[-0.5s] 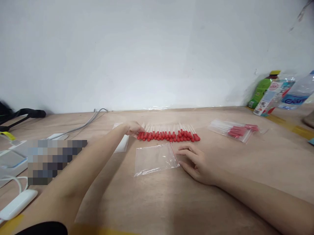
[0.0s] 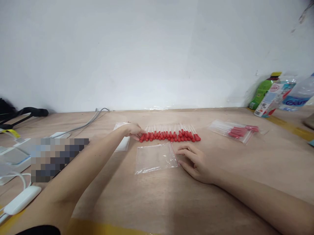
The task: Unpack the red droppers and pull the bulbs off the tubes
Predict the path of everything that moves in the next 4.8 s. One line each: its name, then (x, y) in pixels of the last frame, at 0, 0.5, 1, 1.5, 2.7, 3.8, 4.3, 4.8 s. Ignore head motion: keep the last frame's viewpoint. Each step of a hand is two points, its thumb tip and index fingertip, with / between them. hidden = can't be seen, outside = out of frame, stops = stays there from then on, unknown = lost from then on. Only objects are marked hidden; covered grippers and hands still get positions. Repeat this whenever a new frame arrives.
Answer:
clear zip bag: (156, 159) (156, 159) (159, 167) hidden (120, 141) stops
clear zip bag: (230, 130) (230, 130) (230, 130) (226, 129) (167, 162) (164, 164) stops
left hand: (149, 133)/(145, 132) (147, 133)/(147, 132) (160, 160)/(157, 149) unknown
right hand: (183, 162)/(176, 156) (180, 168)/(171, 159) (194, 139)/(192, 138) (227, 132)/(225, 134) (189, 153)/(186, 154) (183, 157)/(180, 158) (183, 157)/(183, 160) (185, 157)/(179, 161)

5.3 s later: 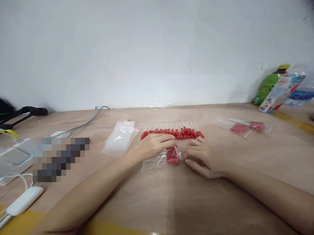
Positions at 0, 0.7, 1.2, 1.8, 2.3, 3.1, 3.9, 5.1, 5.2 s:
clear zip bag: (164, 158) (169, 159) (170, 158) (170, 158) (171, 158) (168, 157) (170, 156) (168, 153) (168, 153)
bunch of red-bulbed droppers: hidden hidden (173, 155) (195, 132) (178, 129) hidden hidden hidden hidden
bunch of red-bulbed droppers: hidden hidden hidden (171, 161) (171, 161) (171, 158) (176, 153) (202, 128) (205, 117)
left hand: (170, 145)/(176, 147) (170, 168)/(171, 148) (169, 166)/(170, 148) (169, 166)/(169, 149) (169, 167)/(170, 151) (169, 163)/(171, 150) (171, 168)/(171, 147) (140, 133)/(137, 125) (147, 138)/(144, 128)
right hand: (188, 160)/(185, 162) (180, 153)/(175, 153) (176, 155)/(173, 156) (202, 123)/(199, 121) (180, 128)/(174, 127) (179, 168)/(177, 158) (181, 156)/(177, 153) (210, 119)/(208, 120) (214, 111)/(212, 111)

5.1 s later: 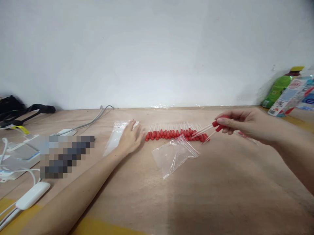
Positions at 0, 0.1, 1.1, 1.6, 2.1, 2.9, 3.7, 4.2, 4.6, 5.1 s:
clear zip bag: (174, 155) (174, 155) (174, 155) (174, 155) (174, 155) (174, 155) (173, 158) (158, 138) (123, 138) (119, 141)
clear zip bag: (243, 130) (243, 130) (243, 130) (243, 130) (243, 130) (243, 130) (243, 130) (242, 129) (237, 111) (171, 167)
bunch of red-bulbed droppers: (210, 130) (213, 119) (178, 131) (164, 131) (156, 132) (154, 131) hidden hidden hidden hidden
left hand: (144, 133)/(141, 125) (151, 139)/(149, 128) (158, 146)/(158, 140) (167, 134)/(168, 130) (158, 130)/(160, 129) (153, 127)/(155, 126) (167, 149)/(167, 148) (152, 133)/(149, 132) (121, 135)/(118, 125) (122, 128)/(125, 121)
right hand: (219, 121)/(216, 122) (223, 113)/(221, 112) (174, 133)/(174, 130) (194, 148)/(192, 149) (195, 150)/(193, 151) (194, 151)/(194, 151) (215, 130)/(216, 129) (237, 132)/(235, 136) (238, 114)/(234, 109) (186, 175)/(174, 169)

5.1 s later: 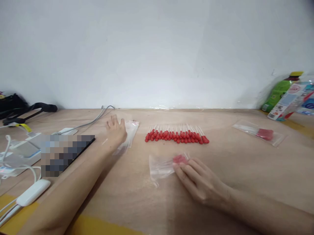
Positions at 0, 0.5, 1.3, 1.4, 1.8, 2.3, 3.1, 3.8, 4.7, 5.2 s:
clear zip bag: (169, 166) (170, 169) (168, 160) (167, 160) (168, 157) stops
bunch of red-bulbed droppers: hidden hidden hidden hidden hidden hidden hidden (171, 155) (175, 156) (183, 153)
left hand: (123, 128)/(125, 121) (179, 180)/(184, 156) (173, 166)/(179, 147) (173, 156)/(182, 149) (177, 155)/(180, 156) unknown
right hand: (184, 176)/(173, 170) (193, 159)/(196, 165) (184, 158)/(179, 158) (181, 158)/(179, 160) (184, 155)/(180, 158) (183, 157)/(181, 162) (176, 159)/(177, 159) (175, 154)/(175, 153) (181, 159)/(178, 154) (192, 148)/(190, 148)

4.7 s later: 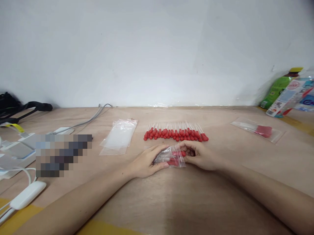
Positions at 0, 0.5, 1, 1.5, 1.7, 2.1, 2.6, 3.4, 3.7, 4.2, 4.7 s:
clear zip bag: (168, 157) (168, 156) (168, 156) (168, 156) (168, 157) (168, 157) (168, 160) (169, 161) (168, 163) (168, 160) (166, 163)
bunch of red-bulbed droppers: (174, 155) (182, 151) (215, 124) (207, 133) (209, 134) (207, 134) (208, 135) (208, 135) hidden hidden hidden
bunch of red-bulbed droppers: hidden (168, 161) (168, 161) (168, 161) (168, 161) (168, 161) (168, 161) (180, 152) (191, 144) (205, 124) (205, 130)
left hand: (168, 166)/(170, 146) (168, 165)/(170, 147) (167, 166)/(169, 148) (167, 166)/(169, 148) (167, 166)/(169, 148) (167, 166)/(169, 148) (168, 173)/(170, 148) (168, 173)/(174, 148) (165, 177)/(175, 156) (165, 159)/(170, 150) (159, 152)/(156, 147)
right hand: (180, 158)/(177, 152) (192, 147)/(190, 146) (220, 126)/(216, 124) (209, 138)/(206, 134) (214, 134)/(208, 130) (206, 137)/(203, 132) (178, 164)/(173, 162) (187, 151)/(182, 151) (200, 138)/(196, 137) (213, 127)/(209, 124) (212, 129)/(208, 127)

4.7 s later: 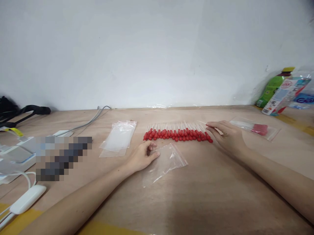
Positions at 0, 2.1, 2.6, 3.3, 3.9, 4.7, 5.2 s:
clear zip bag: (165, 163) (116, 138) stops
clear zip bag of red droppers: (255, 129) (244, 119) (181, 179) (186, 177) (186, 177) stops
left hand: (159, 152)/(156, 148) (135, 133)/(134, 127) (158, 145)/(164, 146) (170, 153)/(167, 147) (170, 167)/(170, 161) (169, 154)/(169, 158) (164, 155)/(162, 162)
right hand: (209, 129)/(206, 127) (253, 116)/(254, 113) (189, 160)/(190, 154) (180, 156)/(177, 157) (170, 156)/(165, 159) (171, 153)/(165, 155) (171, 153)/(168, 160)

